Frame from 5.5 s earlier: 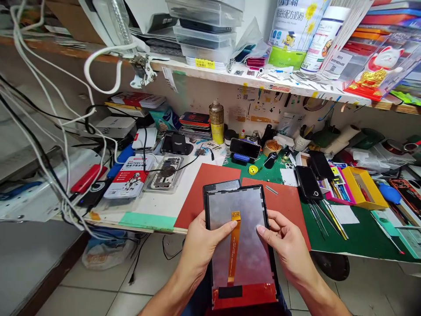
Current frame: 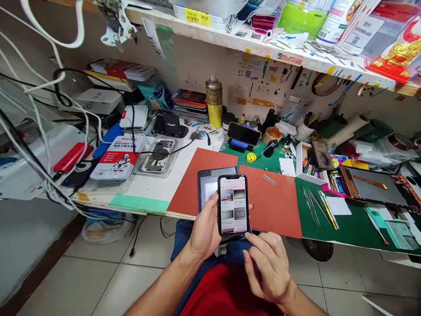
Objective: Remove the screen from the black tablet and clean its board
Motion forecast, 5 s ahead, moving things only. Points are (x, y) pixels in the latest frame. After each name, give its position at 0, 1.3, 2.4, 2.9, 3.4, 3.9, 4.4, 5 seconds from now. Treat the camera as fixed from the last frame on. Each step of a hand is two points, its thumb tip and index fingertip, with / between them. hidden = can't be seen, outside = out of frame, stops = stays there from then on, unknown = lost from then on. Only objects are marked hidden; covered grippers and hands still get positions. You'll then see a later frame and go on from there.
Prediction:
smartphone in black case with colorful display: (233, 205) (237, 211) stops
left hand: (221, 193)/(234, 186) (226, 198)/(238, 191) (228, 199)/(240, 192) (230, 199)/(242, 193) (228, 197)/(243, 192) (228, 196)/(241, 190) (228, 197)/(242, 192) (228, 197)/(239, 189)
right hand: (251, 252)/(245, 254) (259, 244)/(249, 233) (256, 244)/(252, 229) (256, 241)/(254, 223) (257, 262)/(248, 257) (246, 268)/(239, 263) (251, 275)/(240, 266) (249, 275)/(239, 266)

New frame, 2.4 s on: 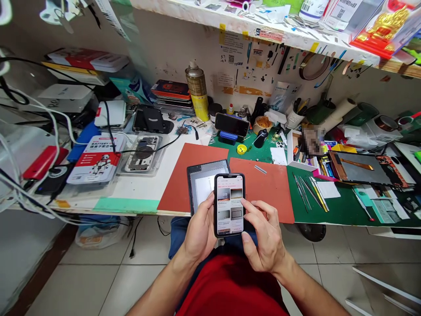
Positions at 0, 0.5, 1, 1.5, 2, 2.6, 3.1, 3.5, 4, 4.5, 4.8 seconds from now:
right hand: (247, 233)/(242, 220) (247, 231)/(244, 214) (249, 250)/(240, 247) (239, 258)/(231, 253) (243, 263)/(233, 256) (242, 263)/(231, 256) (238, 266)/(229, 255) stops

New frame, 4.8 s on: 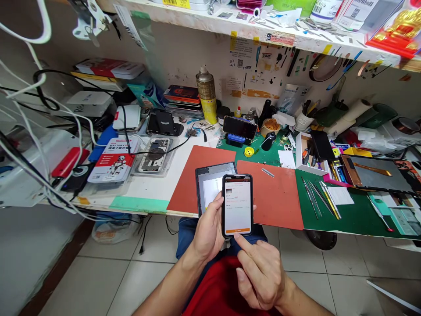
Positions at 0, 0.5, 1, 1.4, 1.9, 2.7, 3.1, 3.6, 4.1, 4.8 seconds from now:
right hand: (244, 271)/(234, 260) (244, 270)/(235, 259) (244, 270)/(234, 259) (245, 270)/(235, 259) (246, 270)/(236, 260) (249, 271)/(238, 262) (237, 271)/(231, 253) (246, 261)/(238, 252) (256, 258)/(247, 247) (250, 253)/(245, 243)

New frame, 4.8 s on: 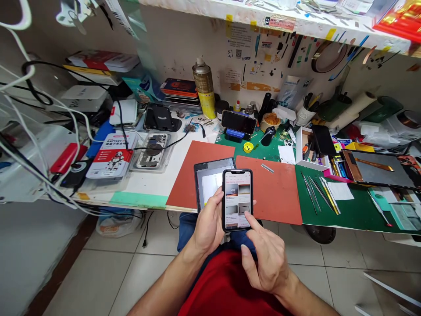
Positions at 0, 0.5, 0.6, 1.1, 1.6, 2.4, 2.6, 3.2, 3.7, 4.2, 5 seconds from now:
right hand: (248, 248)/(243, 238) (241, 250)/(235, 240) (244, 243)/(238, 235) (248, 237)/(241, 227) (245, 261)/(238, 253) (247, 263)/(238, 256) (247, 260)/(238, 254) (247, 259)/(237, 252) (245, 263)/(235, 255) stops

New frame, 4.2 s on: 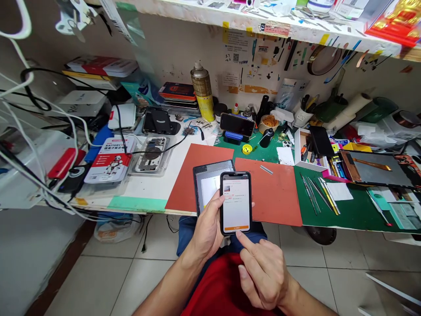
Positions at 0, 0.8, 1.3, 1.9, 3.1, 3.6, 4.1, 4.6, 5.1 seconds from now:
right hand: (247, 268)/(237, 259) (245, 268)/(236, 261) (247, 267)/(237, 259) (240, 264)/(233, 251) (241, 257)/(233, 249) (241, 262)/(233, 254) (243, 258)/(235, 245) (243, 263)/(233, 257) (247, 247)/(241, 236)

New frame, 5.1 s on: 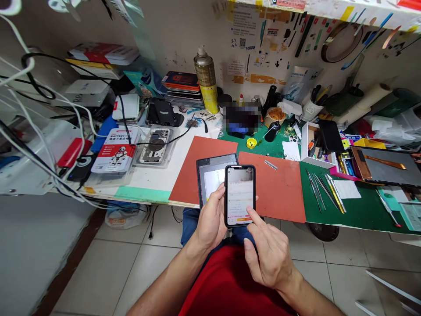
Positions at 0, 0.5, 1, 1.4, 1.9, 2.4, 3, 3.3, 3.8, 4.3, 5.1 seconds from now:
right hand: (249, 241)/(243, 230) (245, 251)/(239, 243) (246, 257)/(238, 249) (245, 255)/(237, 248) (244, 255)/(236, 248) (244, 256)/(237, 249) (244, 256)/(237, 249) (244, 255)/(237, 249) (251, 244)/(243, 234) (248, 226)/(248, 212) (252, 234)/(247, 233)

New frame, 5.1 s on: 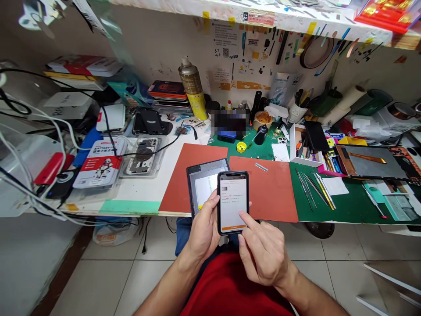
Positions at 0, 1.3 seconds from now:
right hand: (242, 240)/(238, 238) (215, 274)/(218, 250)

